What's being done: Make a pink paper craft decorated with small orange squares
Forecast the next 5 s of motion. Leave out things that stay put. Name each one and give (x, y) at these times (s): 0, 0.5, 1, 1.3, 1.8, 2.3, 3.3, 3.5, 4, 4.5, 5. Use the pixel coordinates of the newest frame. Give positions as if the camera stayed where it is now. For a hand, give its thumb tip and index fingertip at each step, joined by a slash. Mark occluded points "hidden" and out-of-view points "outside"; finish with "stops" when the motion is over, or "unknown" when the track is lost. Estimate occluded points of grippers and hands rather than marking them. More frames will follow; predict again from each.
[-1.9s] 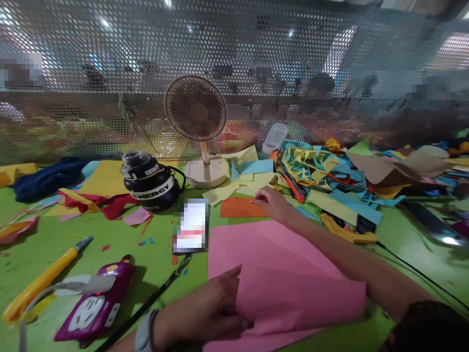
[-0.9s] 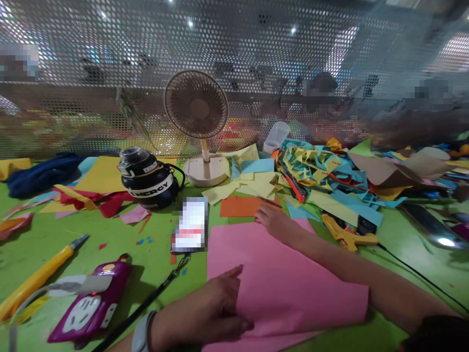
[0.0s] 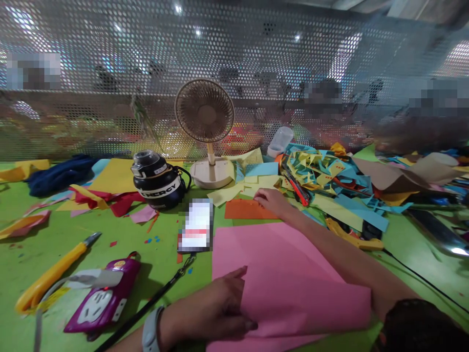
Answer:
pink paper sheet: (304, 301) (320, 325) (284, 254) (275, 251) (271, 257) (269, 256) (266, 255) (266, 255) (265, 257) (262, 254) (262, 254)
left hand: (260, 330)/(235, 343) (255, 331)/(272, 334) (249, 271)/(235, 285) (243, 259)/(232, 261) (279, 334)/(279, 270) (275, 330)/(272, 263) (276, 324)/(272, 259) (275, 324)/(271, 259) (272, 317)/(271, 262) (266, 308)/(268, 263) (265, 306)/(270, 263)
right hand: (256, 199)/(253, 202) (290, 233)/(279, 237) (319, 242)/(299, 240) (300, 246)/(308, 223) (298, 246)/(301, 225) (291, 275)/(284, 247) (290, 283)/(283, 247) (290, 282)/(283, 246) (287, 285)/(280, 250) (285, 287)/(280, 250) unknown

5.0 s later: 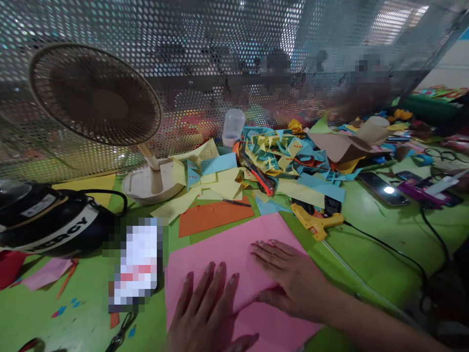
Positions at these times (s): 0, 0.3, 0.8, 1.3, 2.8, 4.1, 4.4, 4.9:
pink paper sheet: (230, 267) (230, 266) (231, 266) (231, 265) (230, 266) (230, 280) (231, 277) (230, 274)
left hand: (241, 328)/(238, 279) (241, 328)/(238, 277) (239, 327)/(237, 278) (238, 327)/(237, 278) outside/(245, 287) outside/(274, 291) outside/(254, 306) outside/(194, 335)

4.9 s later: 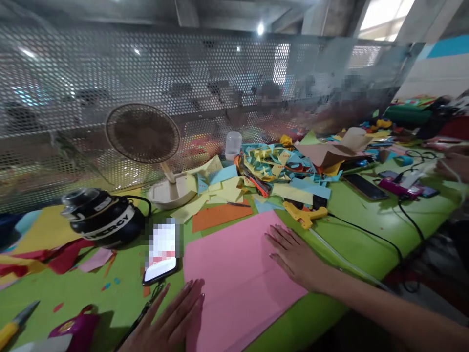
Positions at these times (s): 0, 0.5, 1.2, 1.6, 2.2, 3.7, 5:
pink paper sheet: (234, 257) (231, 256) (233, 254) (232, 258) (224, 248) stops
red and black utility knife: (254, 182) (254, 182) (254, 182) (254, 182) (254, 179) (293, 244) (288, 243)
left hand: (187, 334)/(207, 301) (260, 306)/(256, 254) (254, 285)/(250, 248) (258, 289)/(250, 246) (252, 286)/(244, 245) (256, 290)/(247, 246) (261, 303)/(253, 252)
right hand: (273, 255)/(264, 236) (261, 238)/(262, 218) (251, 233)/(255, 211) unknown

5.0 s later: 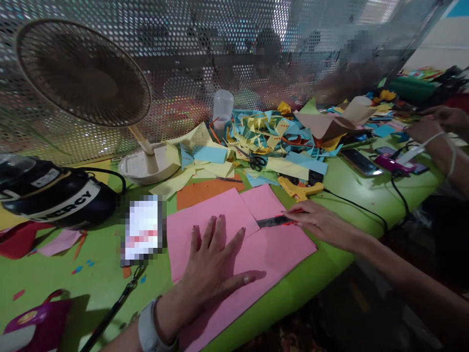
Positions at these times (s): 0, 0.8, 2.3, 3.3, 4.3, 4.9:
pink paper sheet: (213, 227) (213, 229) (220, 223) stops
red and black utility knife: (282, 220) (282, 221) (265, 213) (270, 198) (299, 228) (306, 235)
left hand: (252, 277)/(245, 230) (263, 293)/(255, 232) (247, 238)/(231, 265) (236, 242)/(225, 224) (252, 256)/(243, 221) (252, 255)/(244, 220)
right hand: (298, 220)/(281, 217) (301, 221)/(284, 220) (261, 232)/(264, 218) (273, 207)/(272, 203) (303, 237)/(291, 225) (311, 243)/(298, 231)

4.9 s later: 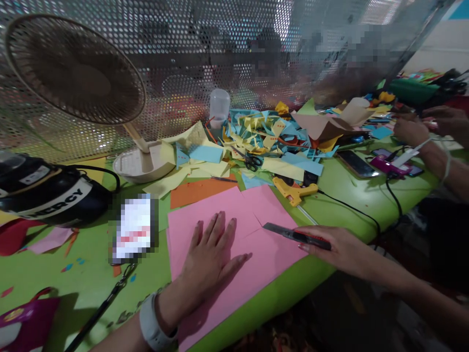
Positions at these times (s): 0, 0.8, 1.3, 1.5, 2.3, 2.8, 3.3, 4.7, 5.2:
red and black utility knife: (298, 236) (284, 228) (282, 230) (278, 229) (269, 236) (270, 225) (259, 227) (249, 237) (242, 238)
left hand: (244, 255)/(237, 220) (244, 256)/(235, 221) (244, 256)/(235, 221) (245, 256)/(235, 221) (247, 258)/(236, 221) (239, 240)/(234, 209) (212, 239)/(214, 215) (216, 235)/(216, 211) (204, 236)/(205, 213)
right hand: (302, 244)/(291, 232) (283, 234)/(274, 221) (283, 234)/(273, 222) (277, 234)/(266, 220) (271, 242)/(267, 234) (271, 231)/(268, 224) (261, 234)/(257, 225) (255, 240)/(249, 232) (245, 244)/(237, 232)

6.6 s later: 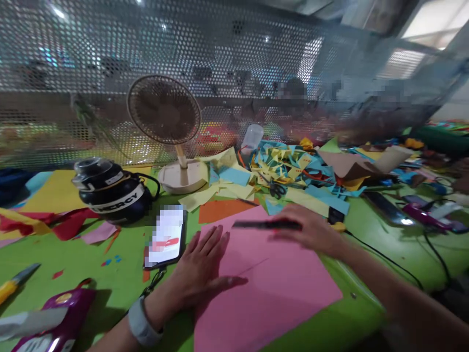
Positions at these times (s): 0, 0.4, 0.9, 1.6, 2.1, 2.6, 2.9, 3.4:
pink paper sheet: (238, 244) (237, 244) (238, 245) (244, 237) (239, 241) (242, 244) (240, 244) (237, 241)
red and black utility knife: (270, 225) (297, 187) (305, 194) stops
left hand: (233, 280)/(231, 235) (230, 283)/(230, 236) (232, 283)/(231, 238) (234, 268)/(252, 251) (243, 272)/(245, 242) (236, 275)/(258, 259) (242, 280)/(254, 272) (237, 259)/(230, 274)
right hand: (273, 238)/(271, 226) (289, 191)/(286, 187) (266, 269)/(256, 236) (268, 273)/(258, 246) (266, 261)/(257, 243) (271, 295)/(259, 259) (281, 255)/(274, 261) (266, 258)/(259, 234)

